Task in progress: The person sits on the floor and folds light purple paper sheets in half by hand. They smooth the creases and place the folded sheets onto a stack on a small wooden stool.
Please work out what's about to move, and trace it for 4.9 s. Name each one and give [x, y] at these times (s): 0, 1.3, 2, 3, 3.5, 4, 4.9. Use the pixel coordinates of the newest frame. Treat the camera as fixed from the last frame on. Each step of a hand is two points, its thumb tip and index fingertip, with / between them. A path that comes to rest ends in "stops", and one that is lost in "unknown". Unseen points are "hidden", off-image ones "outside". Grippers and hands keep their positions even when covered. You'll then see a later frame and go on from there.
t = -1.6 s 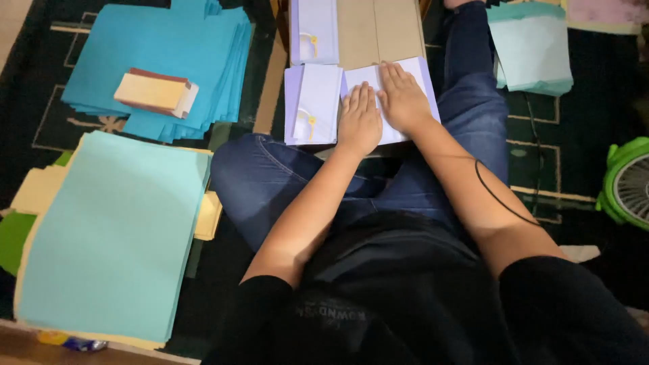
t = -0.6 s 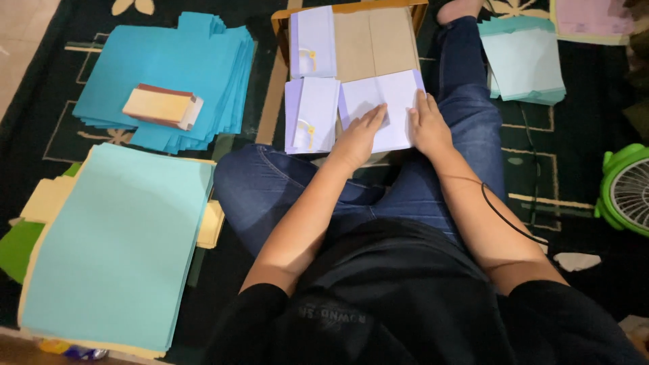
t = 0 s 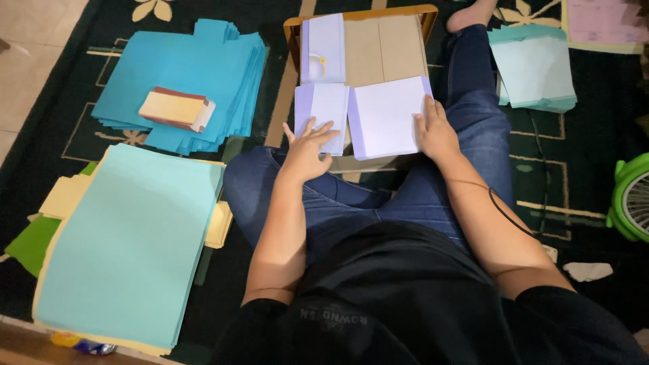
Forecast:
light purple paper sheet: [390, 117] [380, 115] [380, 115] [370, 117] [370, 119] [366, 120] [371, 118]
stack of unfolded purple sheets: [390, 119] [378, 128] [378, 127] [393, 117] stops
left hand: [327, 157]/[341, 134] [378, 93]/[374, 108] [379, 94]/[376, 104] [382, 126]/[380, 98] [383, 126]/[374, 106] [377, 126]/[370, 104] [405, 158]/[402, 137]
right hand: [419, 114]/[428, 96] [401, 113]/[392, 121] [402, 110]/[392, 121] [392, 137]/[386, 117] [382, 119]/[383, 97] [377, 106]/[381, 84] [413, 111]/[422, 84]

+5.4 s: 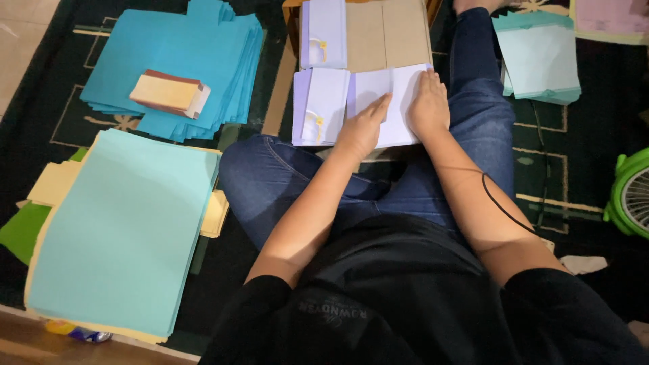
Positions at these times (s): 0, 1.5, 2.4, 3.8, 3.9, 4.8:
light purple paper sheet: [370, 107] [326, 107] stops
light purple paper sheet: hidden [396, 103] [380, 104] [369, 108] stops
stack of unfolded purple sheets: [396, 106] [396, 105] [379, 116] [393, 108] stops
left hand: [377, 119]/[392, 95] [403, 116]/[394, 95] [387, 81]/[384, 87] [383, 114]/[373, 94] stops
right hand: [421, 98]/[426, 73] [435, 89]/[434, 88] [411, 91]/[399, 97] [382, 102]/[384, 80] [385, 115]/[386, 92] [399, 86]/[402, 60]

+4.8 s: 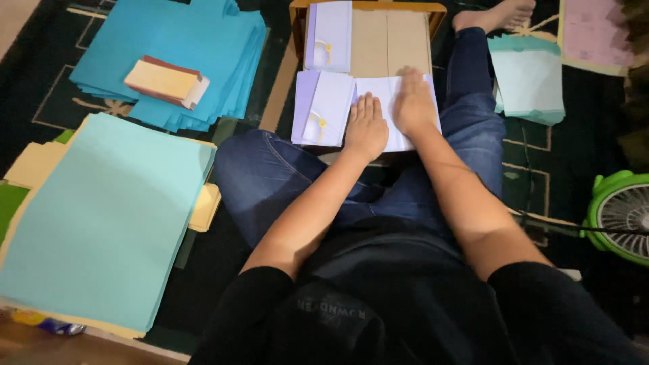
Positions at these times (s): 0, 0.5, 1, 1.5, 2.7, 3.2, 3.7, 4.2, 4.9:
light purple paper sheet: [372, 113] [373, 111] [380, 90] [322, 100] hidden hidden hidden hidden hidden
small stack of folded purple sheets: [322, 108] [322, 108] [322, 108] [322, 103] [391, 91] [385, 95] [397, 103] [396, 102] [469, 66]
left hand: [384, 122]/[375, 98] [399, 130]/[398, 131] [335, 86]/[331, 77] [317, 108]/[301, 102] [376, 94]/[360, 73] [372, 99]/[360, 84] [369, 106]/[361, 86] [367, 106]/[357, 85] [387, 166]/[391, 109]
right hand: [402, 93]/[406, 68] [426, 85]/[419, 73] [384, 94]/[392, 81] [325, 119]/[349, 100] [395, 94]/[404, 64] [382, 103]/[385, 87] [412, 102]/[403, 97] [424, 108]/[437, 40] [483, 71]/[497, 68]

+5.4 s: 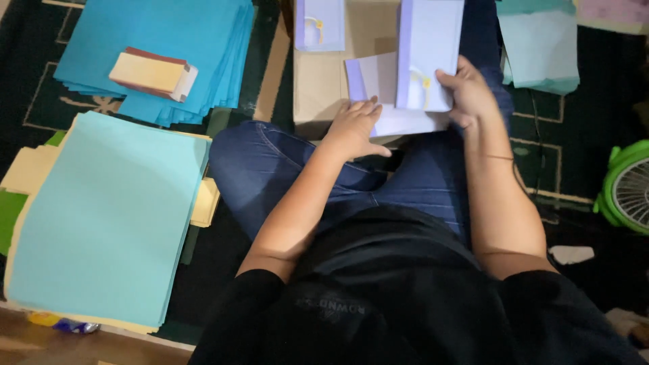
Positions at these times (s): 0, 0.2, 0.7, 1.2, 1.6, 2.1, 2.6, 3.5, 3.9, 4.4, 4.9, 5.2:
small stack of folded purple sheets: [429, 53] [408, 48] [388, 37] outside [311, 3] hidden hidden hidden hidden hidden hidden hidden
thick stack of folded purple sheets: [320, 20] [320, 20] [320, 20] [318, 9] [316, 0] outside [413, 52] [350, 9] [331, 18] stops
stack of unfolded purple sheets: [396, 95] [398, 96] [398, 96] [398, 96] [398, 96] [398, 96] [398, 96] [398, 96] [398, 96] [398, 96] [398, 96] [417, 76]
left hand: [390, 155]/[381, 105] [381, 90]/[348, 57] [363, 70]/[353, 53] [307, 15]/[291, 13] [303, 18]/[292, 22] [310, 2]/outside [405, 56]/[391, 22] [331, 2]/[327, 2] [315, 9]/[307, 15] [316, 14]/[306, 19] outside [403, 77]/[400, 55]
right hand: [436, 73]/[440, 60] [411, 71]/[418, 49] [387, 66]/[398, 35] [332, 5]/outside outside/[335, 1] outside [405, 56]/[416, 32] outside [331, 2]/[335, 4] outside/[342, 12] outside [459, 67]/[476, 38]

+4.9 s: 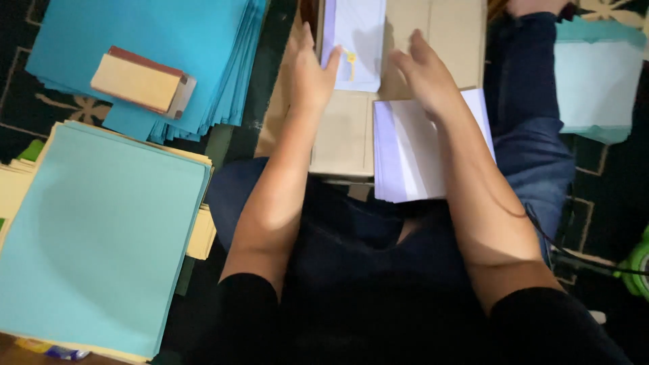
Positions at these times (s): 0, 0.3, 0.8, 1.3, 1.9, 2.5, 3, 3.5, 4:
stack of unfolded purple sheets: [432, 145] [450, 140] [436, 157] [433, 157] [432, 167] [427, 174] stops
light purple paper sheet: hidden [452, 142] [439, 158] [435, 157] [431, 164] [433, 165] [429, 165] [428, 171] [417, 174]
left hand: [338, 46]/[303, 21] [439, 155]/[438, 131] outside/[456, 342] [474, 309]/[457, 306] [434, 209]/[437, 184] [436, 206]/[436, 181] [437, 214]/[437, 183] [435, 206]/[435, 187] [421, 197]/[425, 177]
right hand: [396, 53]/[420, 34] [498, 141]/[524, 115] [493, 163]/[493, 160] [484, 181]/[496, 164] [486, 187]/[490, 171] [516, 192]/[497, 179] [472, 183]/[484, 166] [459, 207]/[467, 194] [428, 218]/[435, 200]

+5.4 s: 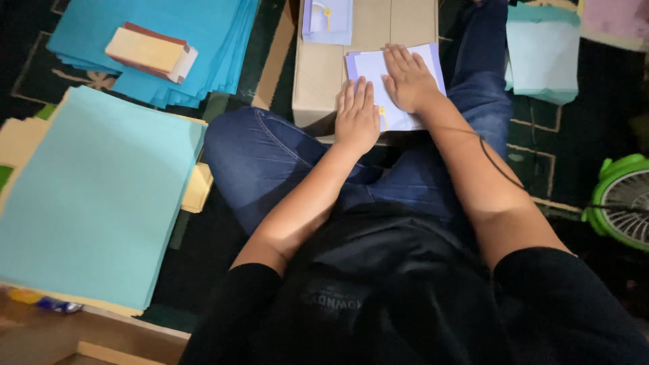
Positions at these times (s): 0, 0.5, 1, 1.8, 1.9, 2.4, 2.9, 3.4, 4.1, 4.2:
light purple paper sheet: [371, 91] [371, 90] [373, 91] [371, 88] [366, 88] [319, 85] stops
left hand: [377, 107]/[370, 82] [377, 107]/[367, 82] [377, 108]/[367, 83] [368, 101]/[361, 76] [364, 103]/[359, 76] [313, 101]/[311, 86] [413, 123]/[410, 94] [407, 125]/[409, 99] [398, 116]/[413, 83] [396, 115]/[414, 84]
right hand: [384, 75]/[386, 50] [384, 82]/[389, 56] [387, 85]/[391, 58] [395, 102]/[399, 87] [392, 103]/[393, 89] [440, 89]/[442, 78] [444, 100]/[451, 90] [442, 102]/[452, 91] [425, 96]/[415, 92] [425, 96]/[414, 92]

